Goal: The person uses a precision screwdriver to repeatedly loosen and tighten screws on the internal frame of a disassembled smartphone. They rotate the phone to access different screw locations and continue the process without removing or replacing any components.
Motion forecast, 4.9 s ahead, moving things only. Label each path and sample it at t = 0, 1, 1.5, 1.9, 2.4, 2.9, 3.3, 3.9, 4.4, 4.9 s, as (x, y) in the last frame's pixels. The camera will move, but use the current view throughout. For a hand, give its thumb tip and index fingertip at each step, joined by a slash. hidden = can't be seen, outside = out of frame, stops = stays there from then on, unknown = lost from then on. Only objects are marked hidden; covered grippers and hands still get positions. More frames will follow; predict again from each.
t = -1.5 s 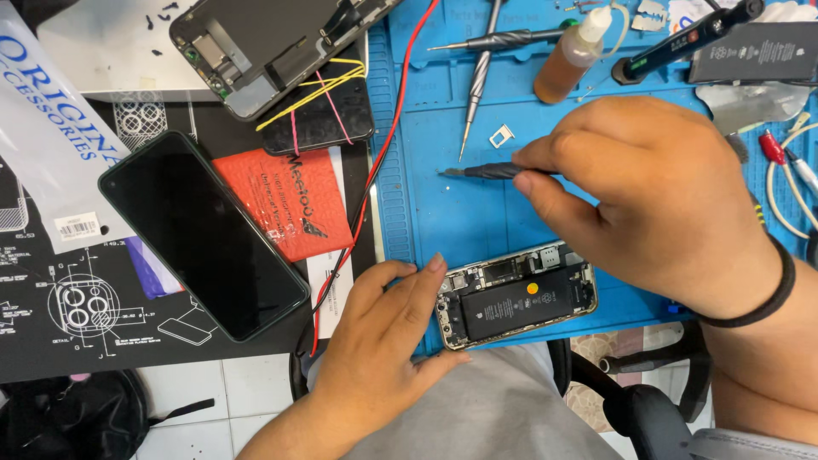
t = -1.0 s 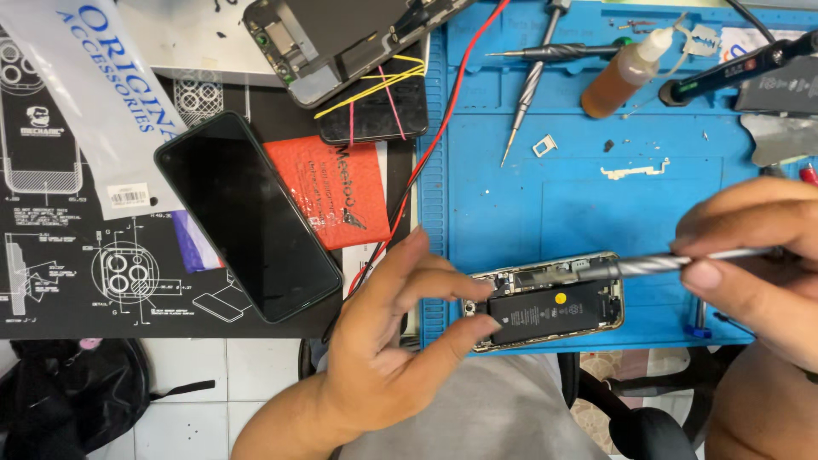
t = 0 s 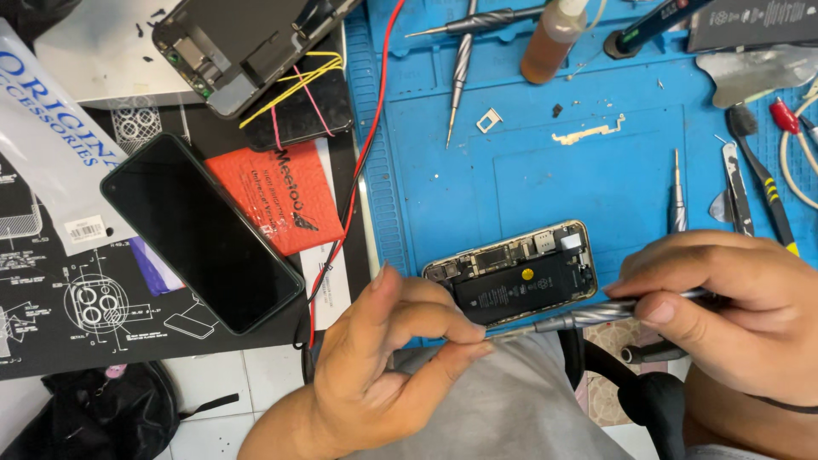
opened smartphone with exposed battery and yellow sticker: (511, 277) (526, 279) (611, 311) (636, 316) (633, 314) (639, 313) (640, 323) (636, 334) (644, 337) (649, 338)
gray precision screwdriver with black cap: (601, 314) (717, 262) (719, 268) (647, 269) (645, 261) hidden hidden hidden hidden hidden
left hand: (479, 342)/(392, 239) (462, 341)/(424, 241) (568, 388)/(568, 253) (589, 404)/(543, 264) (579, 400)/(530, 259) (579, 400)/(534, 259) (577, 401)/(539, 268) (580, 405)/(524, 269) (580, 402)/(540, 267) (581, 405)/(545, 265)
right hand: (643, 301)/(626, 285) (780, 278)/(767, 269) (751, 302)/(757, 273) (707, 332)/(684, 287) (709, 313)/(706, 287) (707, 321)/(680, 294) (712, 372)/(681, 303) (695, 334)/(706, 322) (709, 340)/(681, 296) (728, 346)/(696, 297)

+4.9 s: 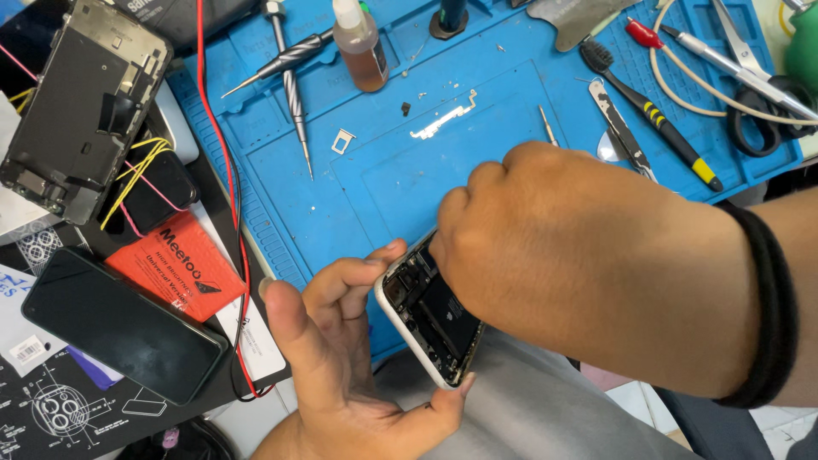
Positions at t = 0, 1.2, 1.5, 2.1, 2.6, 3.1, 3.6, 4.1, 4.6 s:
opened smartphone with exposed battery and yellow sticker: (428, 312) (425, 315) (419, 316) (402, 302) (366, 283) (333, 287) stops
gray precision screwdriver with black cap: hidden hidden hidden (484, 208) (393, 195) (304, 199) (347, 210) (415, 248) (407, 267)
left hand: (461, 381)/(272, 284) (455, 382)/(266, 288) (455, 381)/(258, 289) (400, 375)/(246, 316) (361, 345)/(254, 270) (356, 338)/(243, 266) (276, 310)/(150, 290) (311, 335)/(112, 320) (307, 335)/(86, 341)
right hand: (579, 283)/(533, 245) (591, 281)/(556, 245) (594, 288)/(555, 253) (520, 239)/(533, 200) (409, 218)/(406, 178) (313, 206)/(311, 181) (361, 217)/(367, 190) (428, 223)/(441, 225) (432, 274)/(427, 235)

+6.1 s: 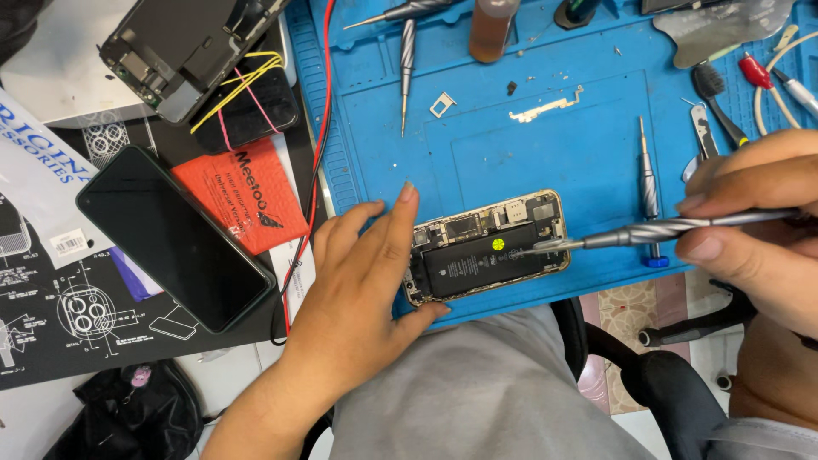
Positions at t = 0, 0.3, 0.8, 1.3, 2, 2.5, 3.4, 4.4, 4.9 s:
opened smartphone with exposed battery and yellow sticker: (486, 250) (488, 252) (477, 265) (517, 274) (511, 268) (507, 268) stops
gray precision screwdriver with black cap: (652, 231) (701, 212) (704, 213) (629, 223) (594, 229) (594, 230) stops
left hand: (443, 315)/(409, 190) (440, 315)/(419, 195) (456, 325)/(373, 195) (524, 354)/(425, 166) (528, 353)/(470, 209) (518, 350)/(457, 212) (511, 354)/(446, 217) stops
right hand: (683, 240)/(706, 213) (740, 218)/(753, 203) (737, 227)/(748, 204) (650, 251)/(667, 222) (616, 250)/(639, 230) (622, 256)/(640, 234) (621, 259)/(642, 238) stops

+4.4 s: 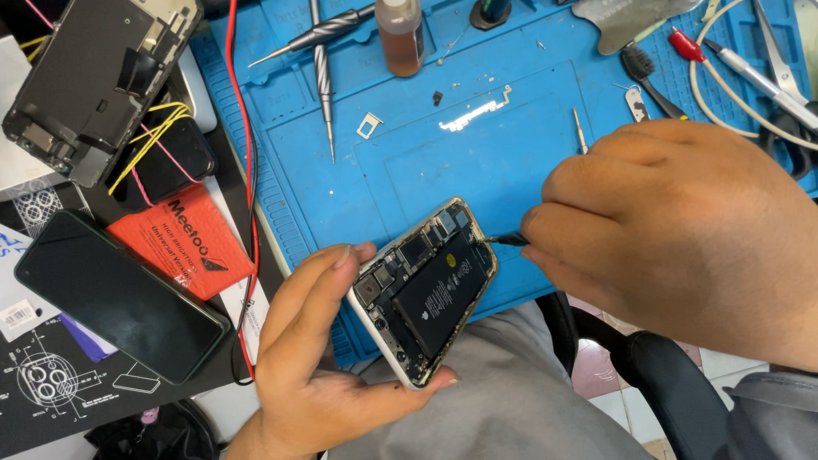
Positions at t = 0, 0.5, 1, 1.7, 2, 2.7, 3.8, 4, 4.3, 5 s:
opened smartphone with exposed battery and yellow sticker: (424, 293) (423, 294) (420, 292) (415, 293) (397, 289) (401, 256) stops
gray precision screwdriver with black cap: (511, 239) (510, 240) (511, 238) (526, 234) (584, 223) (604, 253) (556, 304) (560, 300) (556, 307) (550, 315)
left hand: (448, 374)/(351, 251) (447, 375)/(350, 253) (445, 375)/(348, 253) (438, 373)/(344, 257) (385, 359)/(319, 282) (387, 327)/(332, 278) (435, 338)/(386, 257) (432, 341)/(371, 267) (434, 348)/(360, 277) (437, 365)/(353, 297)
right hand: (549, 266)/(562, 243) (548, 266)/(564, 245) (547, 265)/(566, 241) (553, 255)/(566, 226) (602, 247)/(614, 203) (616, 266)/(641, 232) (571, 309)/(587, 276) (576, 307)/(590, 272) (577, 315)/(588, 279) (569, 322)/(579, 284)

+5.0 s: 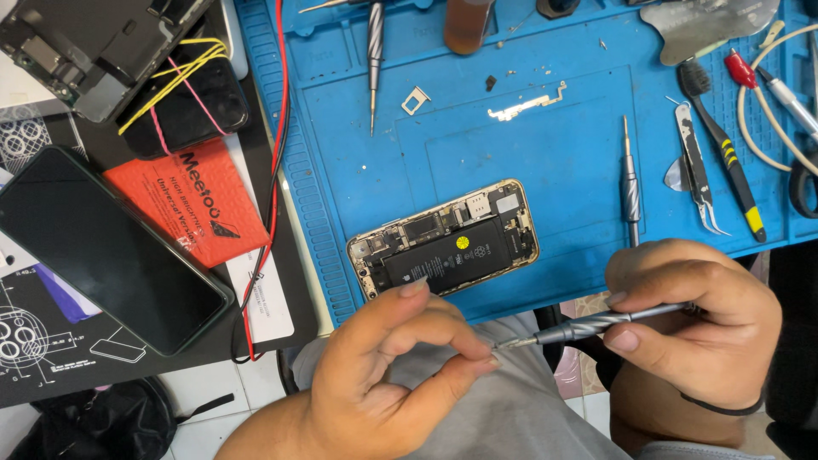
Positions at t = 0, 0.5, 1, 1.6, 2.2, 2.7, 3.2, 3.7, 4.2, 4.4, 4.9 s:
opened smartphone with exposed battery and yellow sticker: (444, 244) (444, 244) (444, 244) (433, 249) (486, 270) (504, 274) (508, 275) (506, 274) (503, 273) (473, 271) (447, 236)
gray precision screwdriver with black cap: (591, 326) (584, 328) (670, 293) (704, 231) (619, 241) (594, 237) (593, 236) (591, 238) (609, 234) (655, 232) (650, 239)
left hand: (479, 367)/(419, 287) (478, 356)/(439, 284) (398, 335)/(314, 236) (381, 323)/(312, 206) (468, 346)/(341, 144) (489, 360)/(347, 146) (492, 367)/(382, 152) (489, 364)/(401, 152) (487, 365)/(403, 166) (436, 351)/(333, 193) (383, 314)/(342, 198)
right hand: (610, 335)/(629, 298) (608, 338)/(618, 301) (707, 302)/(718, 267) (724, 249)/(726, 247) (653, 282)/(662, 239) (621, 263)/(650, 238) (619, 265)/(654, 245) (620, 268)/(653, 245) (634, 259)/(662, 229) (668, 251)/(693, 215) (668, 260)/(695, 233)

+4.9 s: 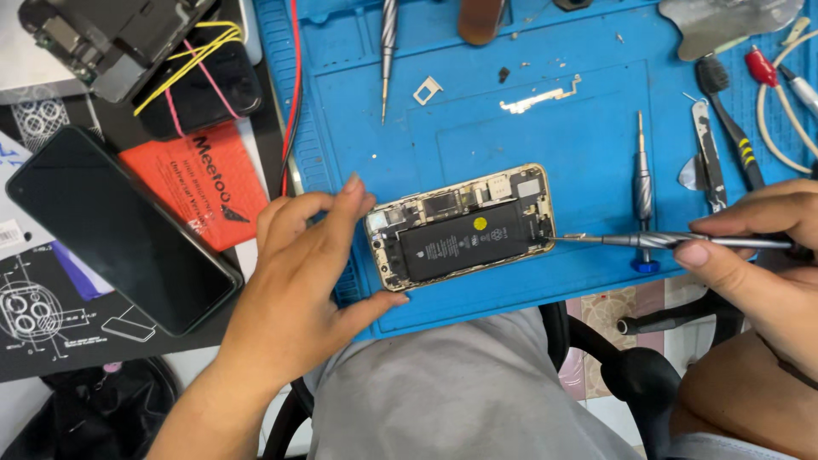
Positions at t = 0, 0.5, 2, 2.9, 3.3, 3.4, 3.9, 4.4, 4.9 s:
gray precision screwdriver with black cap: (665, 240) (610, 282) (615, 225) (606, 219) (607, 223) stops
silver precision screwdriver with blue cap: (643, 192) (643, 192) (643, 192) (643, 192) (643, 192) (643, 192) (696, 167) (627, 232) (607, 227)
left hand: (394, 304)/(360, 185) (458, 316)/(426, 208) (408, 308)/(326, 183) (412, 305)/(335, 192) (414, 301)/(341, 201) (413, 303)/(342, 201) (414, 304)/(344, 207) stops
right hand: (683, 261)/(711, 235) (627, 285)/(649, 262) (641, 256)/(663, 228) (659, 253)/(660, 216) (618, 263)/(633, 258) (602, 258)/(620, 254) (695, 205)/(715, 183) (674, 264)/(678, 238) (645, 258)/(649, 238)

